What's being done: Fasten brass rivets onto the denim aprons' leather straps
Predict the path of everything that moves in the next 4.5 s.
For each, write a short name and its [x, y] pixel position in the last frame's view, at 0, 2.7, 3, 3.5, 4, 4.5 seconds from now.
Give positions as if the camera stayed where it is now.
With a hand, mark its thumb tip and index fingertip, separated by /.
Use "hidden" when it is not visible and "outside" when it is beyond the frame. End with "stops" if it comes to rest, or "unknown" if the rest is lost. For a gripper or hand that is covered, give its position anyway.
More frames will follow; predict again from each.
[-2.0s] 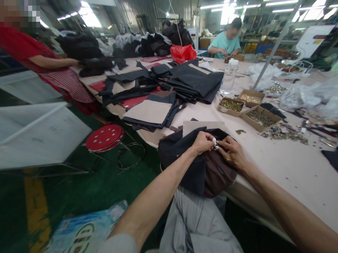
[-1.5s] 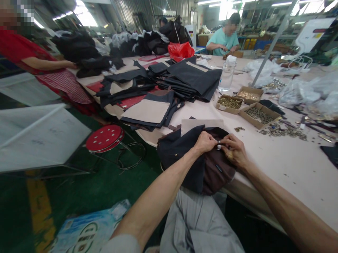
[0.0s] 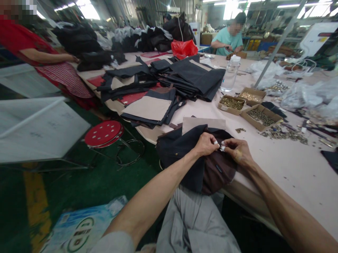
dark denim apron with brown panel and leather straps: [195, 157] [197, 166] [196, 162] [197, 159] [198, 158] [195, 157]
left hand: [218, 147]/[217, 146] [212, 150]/[207, 146] [209, 147]/[211, 144] [209, 144]/[209, 140] [208, 143]/[207, 140] [207, 141]/[207, 141]

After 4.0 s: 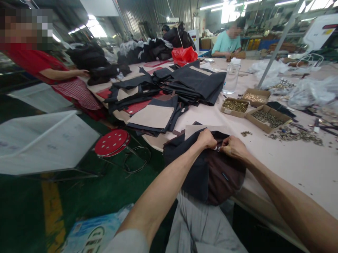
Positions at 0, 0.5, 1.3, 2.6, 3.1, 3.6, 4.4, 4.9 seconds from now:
dark denim apron with brown panel and leather straps: [204, 165] [201, 163] [197, 159] [203, 164] stops
right hand: [222, 149]/[223, 150] [240, 143]/[238, 142] [284, 137]/[282, 137] unknown

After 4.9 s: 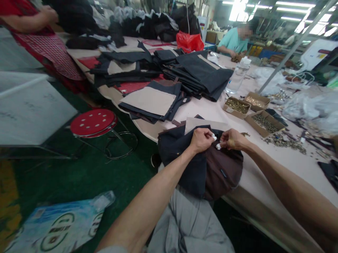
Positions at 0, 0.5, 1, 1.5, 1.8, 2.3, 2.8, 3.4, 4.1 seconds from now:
dark denim apron with brown panel and leather straps: [201, 159] [200, 157] [206, 166] [228, 130] [251, 120] [225, 143] [221, 138] [214, 136] [214, 134]
left hand: [215, 138]/[214, 137] [212, 141]/[214, 133] [212, 139]/[216, 133] [247, 53]/[247, 43] [249, 150]/[251, 120] [229, 149]/[237, 124] [226, 114]/[220, 114] [248, 126]/[257, 123] unknown
right hand: [220, 146]/[224, 144] [238, 148]/[236, 142] [248, 154]/[248, 146] [251, 154]/[245, 148] [273, 120]/[270, 111] [249, 117]/[247, 107] [238, 150]/[240, 142] [230, 152]/[230, 131] [237, 158]/[230, 149]

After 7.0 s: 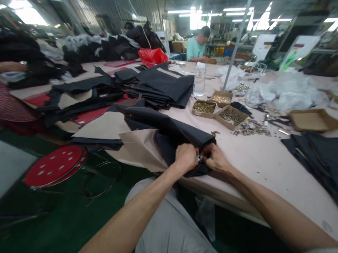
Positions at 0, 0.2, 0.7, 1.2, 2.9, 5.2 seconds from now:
dark denim apron with brown panel and leather straps: [172, 142] [175, 141] [173, 148] [173, 148] [181, 150] [175, 153]
left hand: [197, 158]/[199, 157] [197, 159]/[199, 158] [196, 160]/[199, 157] [196, 160]/[200, 157] [195, 162]/[199, 160] [192, 164]/[196, 159]
right hand: [207, 159]/[203, 158] [205, 159]/[203, 157] [237, 133]/[236, 133] [242, 136]/[239, 133] [237, 140]/[240, 142] [205, 166]/[207, 164]

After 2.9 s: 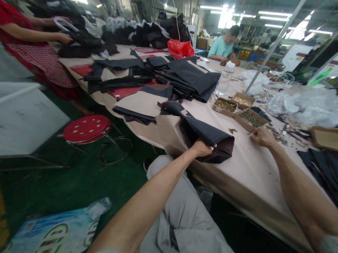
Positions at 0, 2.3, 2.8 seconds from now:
right hand: [253, 138]/[255, 140] [222, 151]/[224, 150] [232, 163]/[224, 155]

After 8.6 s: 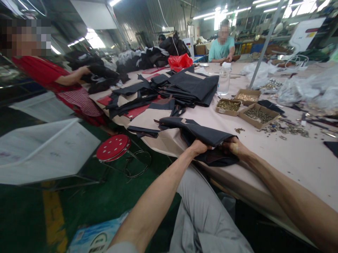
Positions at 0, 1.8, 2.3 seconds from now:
left hand: [214, 149]/[214, 139] [214, 151]/[216, 149] [217, 150]/[216, 149]
right hand: [222, 147]/[220, 147] [223, 146]/[218, 137] [225, 142]/[228, 148]

